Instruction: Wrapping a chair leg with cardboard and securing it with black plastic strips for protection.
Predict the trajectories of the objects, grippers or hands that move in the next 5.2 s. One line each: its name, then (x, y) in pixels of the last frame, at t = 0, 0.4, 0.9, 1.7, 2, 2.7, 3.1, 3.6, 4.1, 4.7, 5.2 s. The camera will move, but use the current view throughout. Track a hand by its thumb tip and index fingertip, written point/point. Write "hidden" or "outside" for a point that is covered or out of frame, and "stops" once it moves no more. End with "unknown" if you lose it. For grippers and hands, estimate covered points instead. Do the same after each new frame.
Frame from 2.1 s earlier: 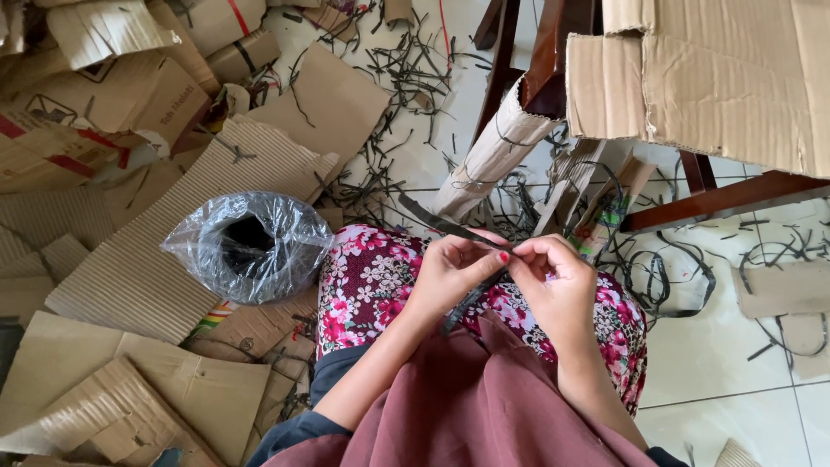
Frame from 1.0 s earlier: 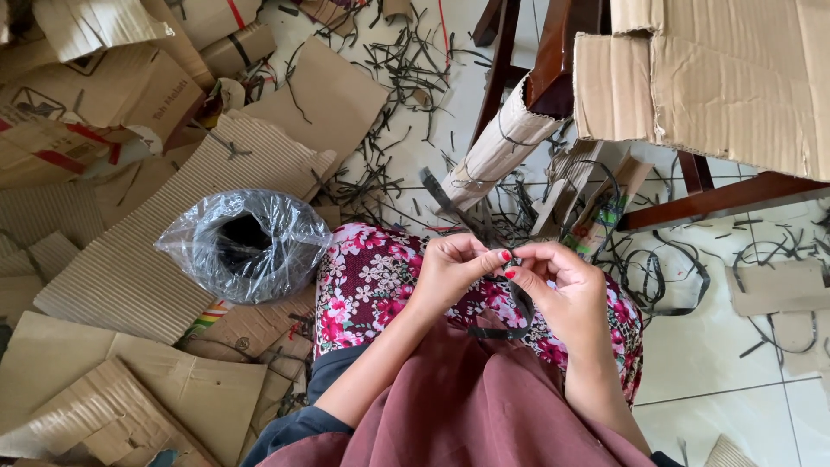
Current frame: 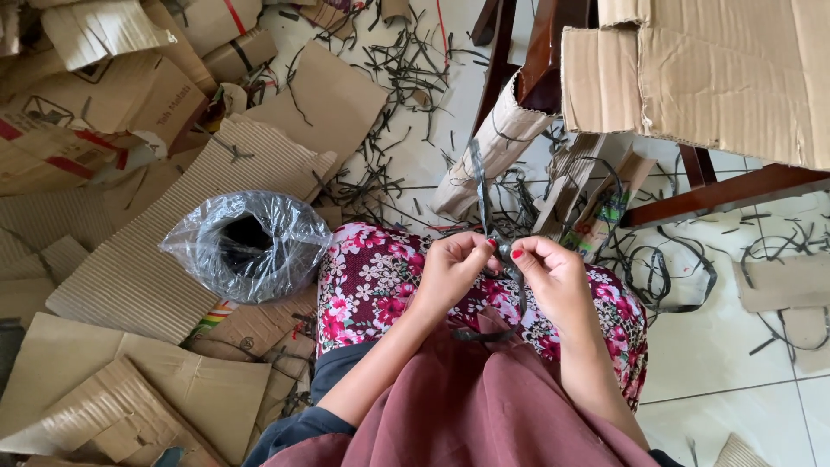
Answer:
black plastic strip: (503, 256) (504, 260) (500, 273) (519, 287) (523, 288) (520, 289) (521, 289) (534, 290) (533, 279) (516, 275) (517, 272)
left hand: (492, 248)/(502, 251) (488, 247)/(501, 252) (475, 228)/(479, 211) (498, 248)/(501, 230) (490, 235)/(501, 220) (514, 251)/(512, 242) (518, 255)/(512, 241) (524, 264)/(512, 241) (519, 258)/(510, 242) (508, 237)/(510, 246) (523, 253)/(505, 210)
right hand: (515, 249)/(509, 252) (512, 258)/(506, 263) (511, 299)/(506, 298) (518, 255)/(514, 246) (517, 257)/(510, 252) (519, 247)/(517, 237) (522, 247)/(523, 240) (523, 246)/(523, 238) (533, 236)/(534, 230) (515, 253)/(518, 234) (522, 246)/(519, 237)

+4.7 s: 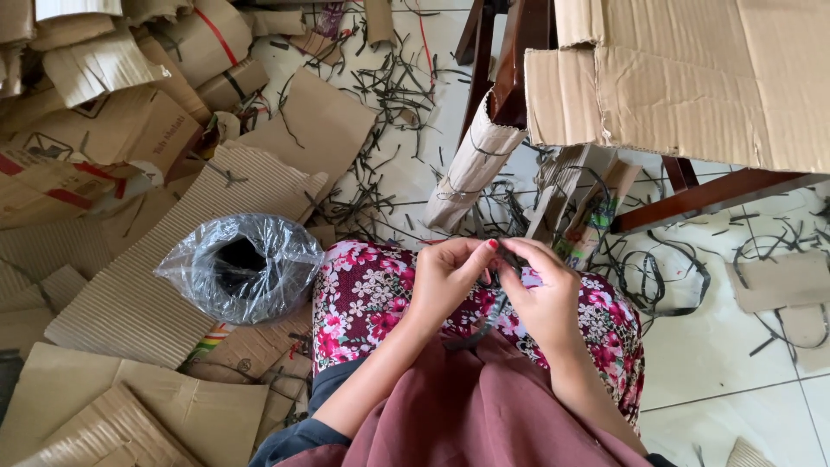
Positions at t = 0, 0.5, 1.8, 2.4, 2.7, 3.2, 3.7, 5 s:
black plastic strip: (502, 283) (504, 280) (496, 266) (452, 259) (436, 254) (454, 247) (474, 241) (498, 265)
left hand: (493, 246)/(495, 254) (507, 261)/(489, 220) (496, 277)/(487, 247) (432, 222)/(441, 230) (440, 240)/(438, 258) (471, 254)/(467, 254) (460, 231)/(466, 229) (493, 241)/(478, 222)
right hand: (501, 261)/(501, 243) (508, 255)/(505, 246) (541, 231)/(535, 234) (496, 257)/(497, 273) (561, 218)/(557, 230) (504, 253)/(509, 244) (490, 254)/(494, 246) (483, 257)/(491, 250)

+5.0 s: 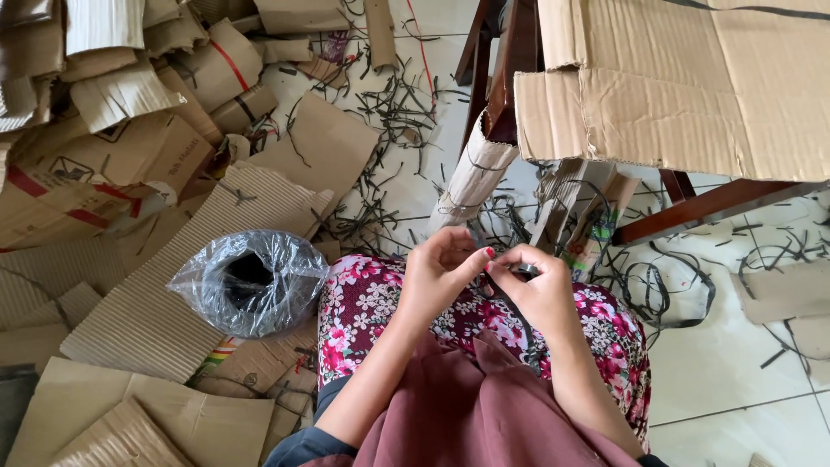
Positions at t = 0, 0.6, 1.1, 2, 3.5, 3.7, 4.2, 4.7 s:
black plastic strip: (497, 279) (493, 283) (491, 270) (488, 269) (421, 240) (363, 222) (453, 277) (478, 254)
left hand: (491, 255)/(476, 237) (488, 254)/(481, 235) (491, 262)/(487, 251) (480, 253)/(470, 246) (390, 231)/(400, 236) (372, 234)/(371, 233) (446, 289)/(459, 270) (454, 258)/(480, 232)
right hand: (482, 271)/(490, 265) (487, 272)/(494, 267) (495, 248)/(501, 242) (507, 249)/(509, 252) (548, 283)/(554, 308) (566, 292)/(556, 312) (459, 291)/(457, 276) (504, 258)/(505, 283)

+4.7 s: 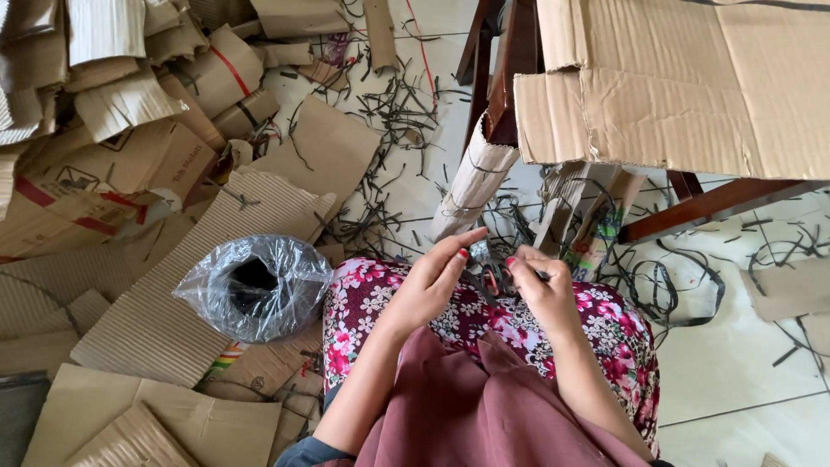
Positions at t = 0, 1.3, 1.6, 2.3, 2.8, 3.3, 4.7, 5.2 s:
black plastic strip: (482, 256) (490, 251) (502, 263) (493, 271) (486, 269) (423, 274) (497, 261) (498, 255)
left hand: (458, 261)/(484, 234) (492, 255)/(489, 253) (493, 257)/(494, 258) (462, 234)/(473, 241) (455, 283)/(460, 263) (396, 234)/(405, 244) (500, 267)/(493, 240) (494, 264)/(477, 221)
right hand: (510, 259)/(510, 285) (527, 248)/(524, 267) (500, 257)/(502, 251) (524, 250)/(524, 256) (567, 230)/(561, 232) (528, 257)/(522, 261) (538, 236)/(523, 240) (514, 273)/(526, 234)

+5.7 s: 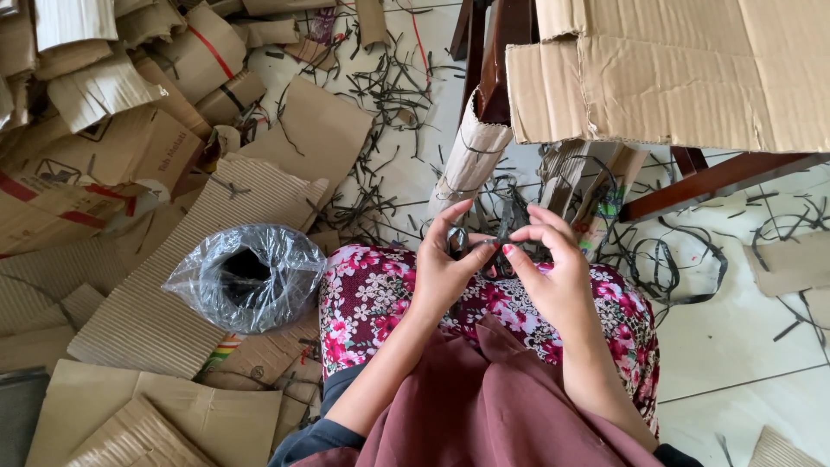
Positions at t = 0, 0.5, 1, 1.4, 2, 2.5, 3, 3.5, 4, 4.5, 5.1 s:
black plastic strip: (493, 243) (491, 242) (487, 243) (482, 242) (482, 246) (478, 244) (475, 242) (476, 244) (502, 267) (526, 271) (518, 252)
red and black scissors: (497, 261) (497, 261) (497, 261) (497, 261) (497, 261) (497, 261) (497, 261) (497, 261) (497, 261) (497, 261) (488, 239)
left hand: (489, 248)/(468, 203) (495, 248)/(473, 202) (492, 247)/(474, 203) (495, 243)/(475, 204) (495, 251)/(473, 203) (493, 250)/(462, 221) (469, 236)/(457, 215) (429, 231)/(434, 222) (488, 304)/(497, 291) (447, 302)/(418, 248) (494, 265)/(494, 245)
right hand: (505, 248)/(515, 238) (517, 243)/(518, 228) (515, 244)/(511, 237) (508, 253)/(505, 250) (511, 253)/(509, 249) (512, 253)/(507, 252) (544, 235)/(539, 229) (556, 275)/(545, 281) (532, 271)/(523, 254) (536, 252)/(524, 244) (532, 260)/(528, 258)

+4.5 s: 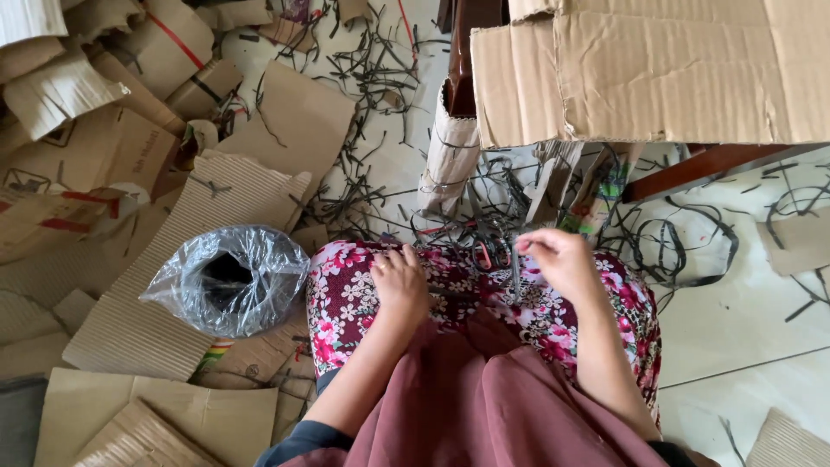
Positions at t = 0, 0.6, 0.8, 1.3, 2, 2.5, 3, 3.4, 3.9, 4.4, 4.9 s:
black plastic strip: (515, 270) (511, 243) (538, 236) (507, 232) (467, 231) (444, 234) (448, 225) (462, 208) (438, 215) (426, 195) (432, 196)
red and black scissors: (489, 246) (478, 231) (480, 227) hidden hidden hidden hidden hidden hidden hidden hidden
left hand: (437, 299)/(406, 245) (485, 258)/(484, 238) (456, 244)/(414, 213) (506, 253)/(499, 219) (446, 213)/(463, 210) (418, 209)/(433, 206) (407, 204)/(418, 199) (378, 198)/(386, 194) (378, 201)/(385, 196) (402, 193)/(404, 168) (414, 193)/(412, 193)
right hand: (525, 249)/(513, 242) (527, 249)/(522, 247) (536, 241)/(530, 234) (508, 230)/(507, 202) (530, 226)/(546, 198) (495, 248)/(493, 245) (476, 240)/(470, 236) (538, 195)/(534, 193) (491, 169)/(487, 172) (484, 187)/(488, 177) (497, 212)/(501, 207)

